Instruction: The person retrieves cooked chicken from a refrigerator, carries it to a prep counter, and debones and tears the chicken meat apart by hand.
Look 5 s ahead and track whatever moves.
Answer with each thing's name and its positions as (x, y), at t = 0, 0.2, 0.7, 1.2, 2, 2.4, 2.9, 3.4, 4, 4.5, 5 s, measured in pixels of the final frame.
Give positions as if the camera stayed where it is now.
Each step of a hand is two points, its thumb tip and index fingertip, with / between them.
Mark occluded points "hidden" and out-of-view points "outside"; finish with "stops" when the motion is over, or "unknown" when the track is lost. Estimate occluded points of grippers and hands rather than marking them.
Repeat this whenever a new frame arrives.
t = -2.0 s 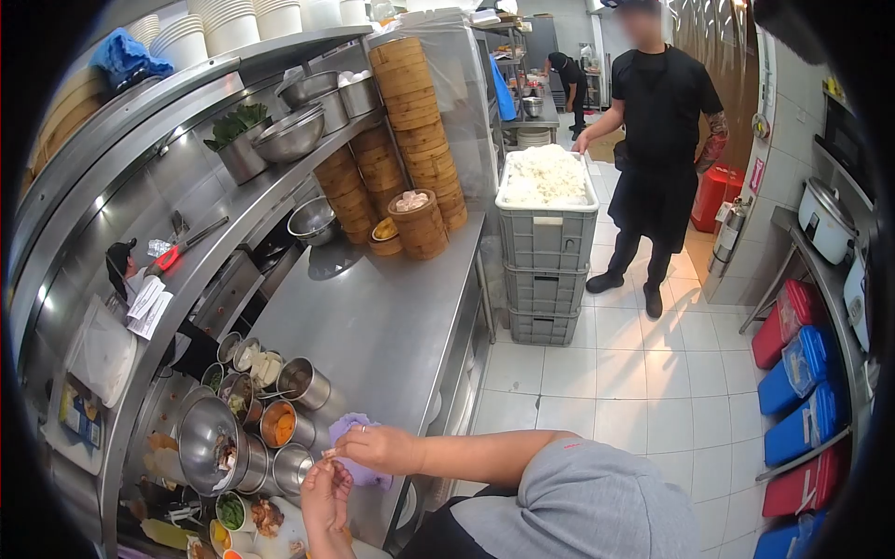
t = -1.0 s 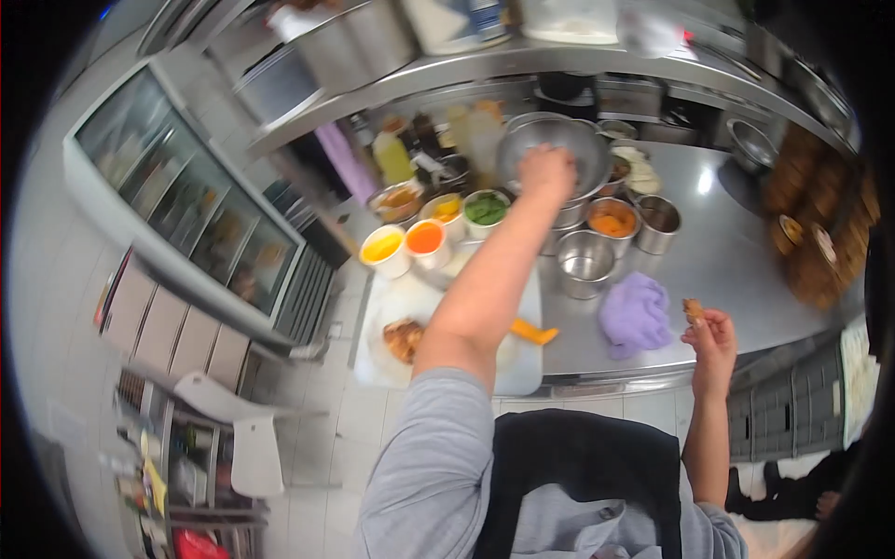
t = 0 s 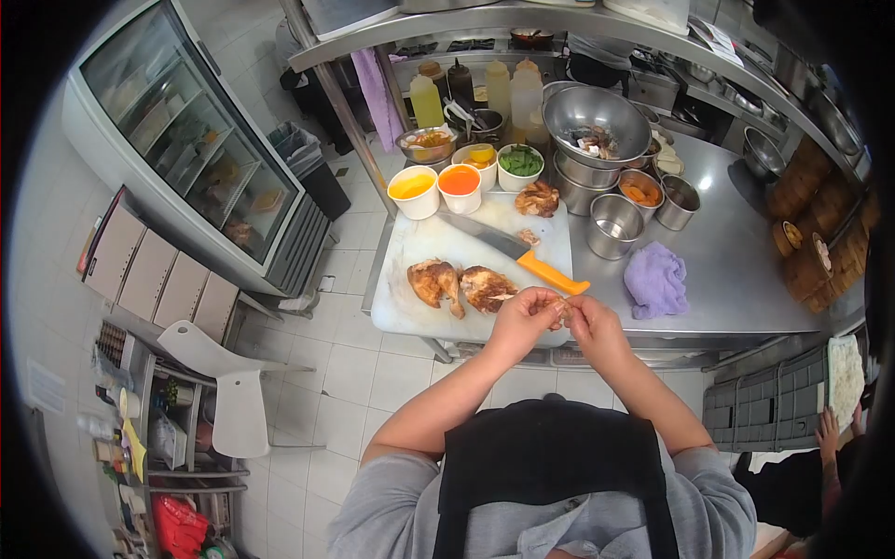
small chicken piece with bone: (562, 309) (553, 321) (559, 327) (587, 327) (614, 281) (617, 272) (626, 272) (623, 273) (599, 256) (603, 267) (531, 275)
left hand: (559, 301)/(560, 298) (549, 307)/(552, 303) (557, 312)/(562, 309) (582, 306)/(589, 305) (608, 295)/(608, 272) (613, 288)/(612, 258) (624, 280)/(622, 264) (623, 280)/(620, 275) (605, 257)/(603, 260) (611, 273)/(608, 268) (535, 273)/(540, 280)
right hand: (572, 309)/(570, 302) (563, 314)/(559, 312) (563, 321)/(558, 326) (599, 318)/(588, 319) (620, 283)/(619, 277) (624, 276)/(623, 271) (633, 278)/(634, 258) (631, 275)/(628, 268) (646, 270)/(643, 269) (615, 273)/(611, 272) (555, 282)/(558, 279)

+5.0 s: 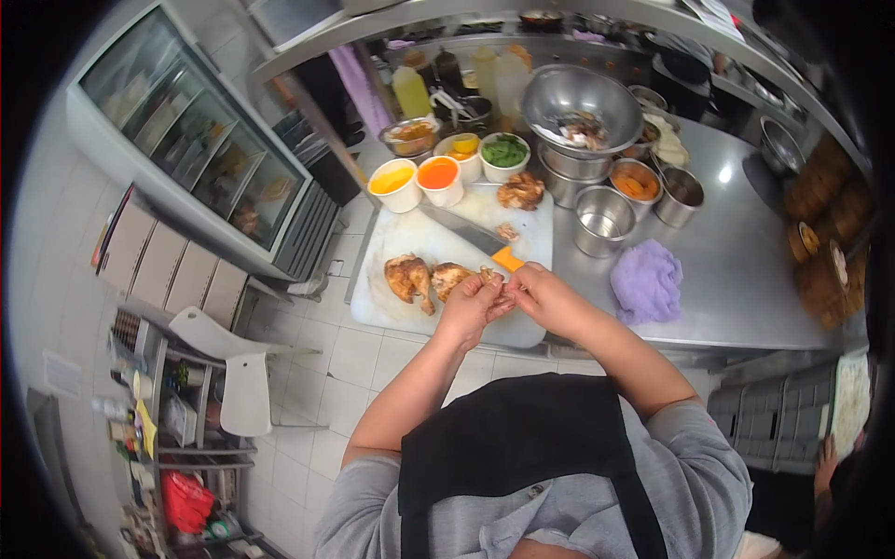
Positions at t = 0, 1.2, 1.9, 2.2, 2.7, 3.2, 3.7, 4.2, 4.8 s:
small chicken piece with bone: (491, 277) (503, 259) (560, 264) (568, 272) (577, 283) (585, 280) (610, 261) (631, 260) (641, 304)
left hand: (497, 275)/(503, 281) (493, 258)/(496, 251) (553, 247)/(558, 243) (566, 258)/(572, 256) (575, 268)/(583, 266) (582, 263)/(584, 265) (612, 240)/(611, 241) (640, 244)/(638, 242) (652, 285)/(650, 281)
right hand: (515, 286)/(520, 282) (518, 262)/(511, 249) (570, 257)/(564, 252) (583, 265)/(574, 268) (589, 275)/(577, 277) (590, 272)/(585, 272) (627, 258)/(621, 255) (678, 332)/(667, 337) (657, 373)/(648, 368)

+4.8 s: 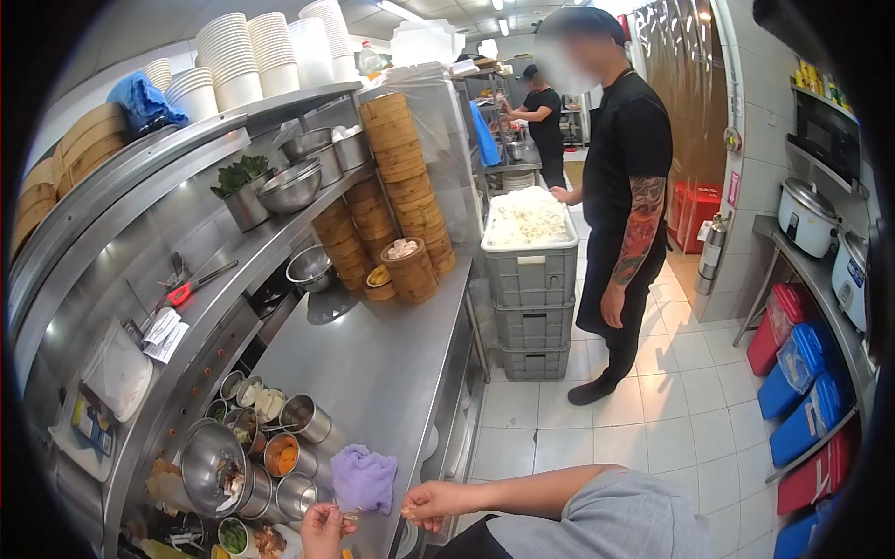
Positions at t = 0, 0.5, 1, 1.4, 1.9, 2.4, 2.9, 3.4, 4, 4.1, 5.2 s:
small chicken piece with bone: (348, 517) (302, 537) hidden hidden hidden hidden hidden hidden hidden hidden hidden
left hand: (334, 506)/(333, 505) (288, 536)/(286, 533) (203, 495)/(190, 485) outside outside outside outside outside outside outside outside
right hand: (408, 512)/(407, 515) (399, 524)/(397, 526) (386, 531)/(386, 533) (350, 543)/(352, 543) (296, 546)/(293, 543) (295, 551)/(288, 546) (287, 558)/outside outside outside outside outside

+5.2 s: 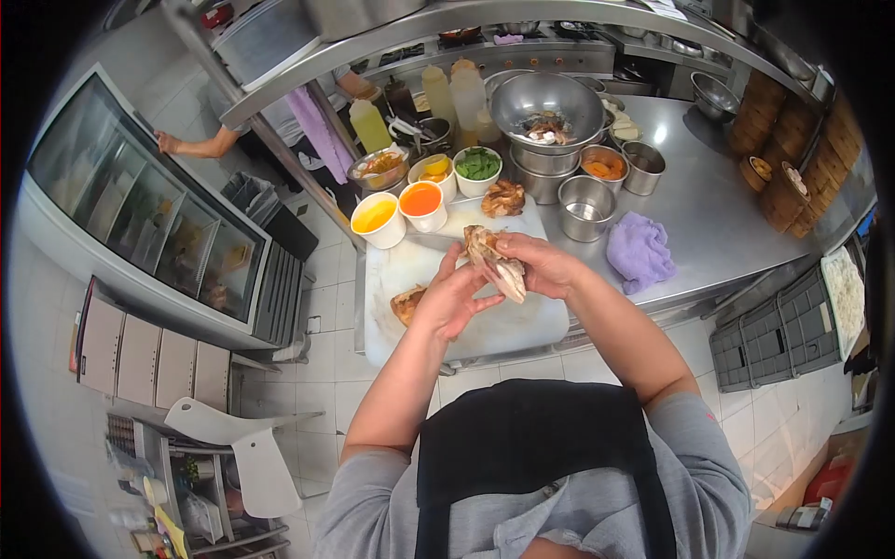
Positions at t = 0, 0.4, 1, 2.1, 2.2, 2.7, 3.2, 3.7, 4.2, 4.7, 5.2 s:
roasted chicken breast on the bone: (494, 261) (562, 223) (547, 201) (527, 112) (524, 113) (521, 118) (527, 113) (520, 114) (536, 123) (542, 110) (532, 103)
left hand: (480, 263)/(464, 241) (562, 223)/(536, 197) (562, 188)/(531, 166) (556, 117)/(501, 69) (551, 112)/(503, 64) (536, 98)/(508, 74) (556, 103)/(528, 71) (534, 91)/(514, 74) (523, 86)/(527, 79) (545, 84)/(555, 89) (555, 85)/(534, 65)
right hand: (501, 243)/(485, 239) (589, 248)/(584, 203) (577, 197)/(565, 180) (550, 77)/(547, 74) (557, 79)/(554, 76) (564, 88)/(550, 79) (563, 96)/(557, 88) (564, 114)/(561, 107) (560, 92)/(555, 89) (570, 63)/(563, 63) (566, 89)/(559, 92)

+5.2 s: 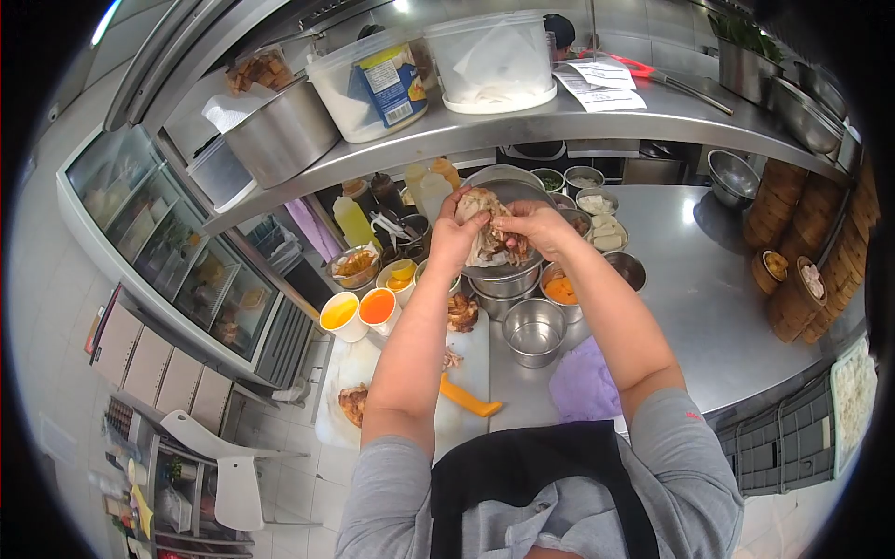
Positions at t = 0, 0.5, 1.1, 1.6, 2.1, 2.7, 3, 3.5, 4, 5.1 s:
roasted chicken breast on the bone: (484, 221) (481, 215) (427, 234) (463, 231) (468, 242) (467, 242) (464, 251) (442, 265) (401, 367) (404, 397)
left hand: (489, 211)/(472, 185) (486, 211)/(468, 185) (395, 208)/(423, 200) (441, 209)/(466, 199) (454, 214)/(469, 208) (448, 217)/(464, 210) (448, 224)/(468, 218) (421, 237)/(446, 230) (374, 354)/(387, 338) (400, 401)/(399, 381)
right hand: (496, 218)/(495, 217) (495, 220)/(500, 221) (500, 240)/(492, 229) (497, 218)/(493, 207) (490, 243)/(484, 216) (496, 234)/(495, 228) (517, 217)/(515, 211) (522, 240)/(514, 237) (421, 342)/(416, 316) (405, 404)/(401, 372)

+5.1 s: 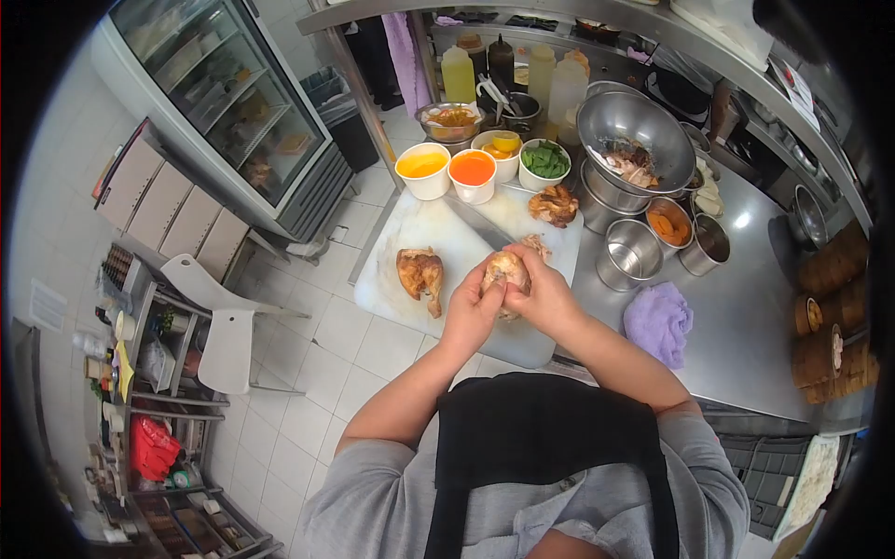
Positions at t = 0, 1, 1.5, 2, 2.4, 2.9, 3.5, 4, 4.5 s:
roasted chicken breast on the bone: (505, 275) (461, 285) (450, 287) (439, 284) (447, 287) (450, 286) (482, 269) (496, 273) (499, 274)
boneless white chicken fillet: hidden (518, 269) (542, 269) (568, 234) (541, 221) (539, 228) (537, 237) stops
left hand: (502, 279)/(500, 255) (442, 277)/(450, 256) (430, 267)/(435, 248) (426, 268)/(428, 253) (432, 275)/(434, 256) (434, 278)/(431, 255) (481, 270)/(483, 254) (485, 260)/(490, 252) (490, 267)/(492, 256)
right hand: (507, 283)/(511, 244) (538, 258)/(516, 238) (569, 252)/(531, 221) (562, 220)/(559, 204) (546, 236)/(547, 210) (528, 231)/(532, 207) (489, 279)/(491, 257) (505, 272)/(505, 258) (507, 278)/(506, 264)

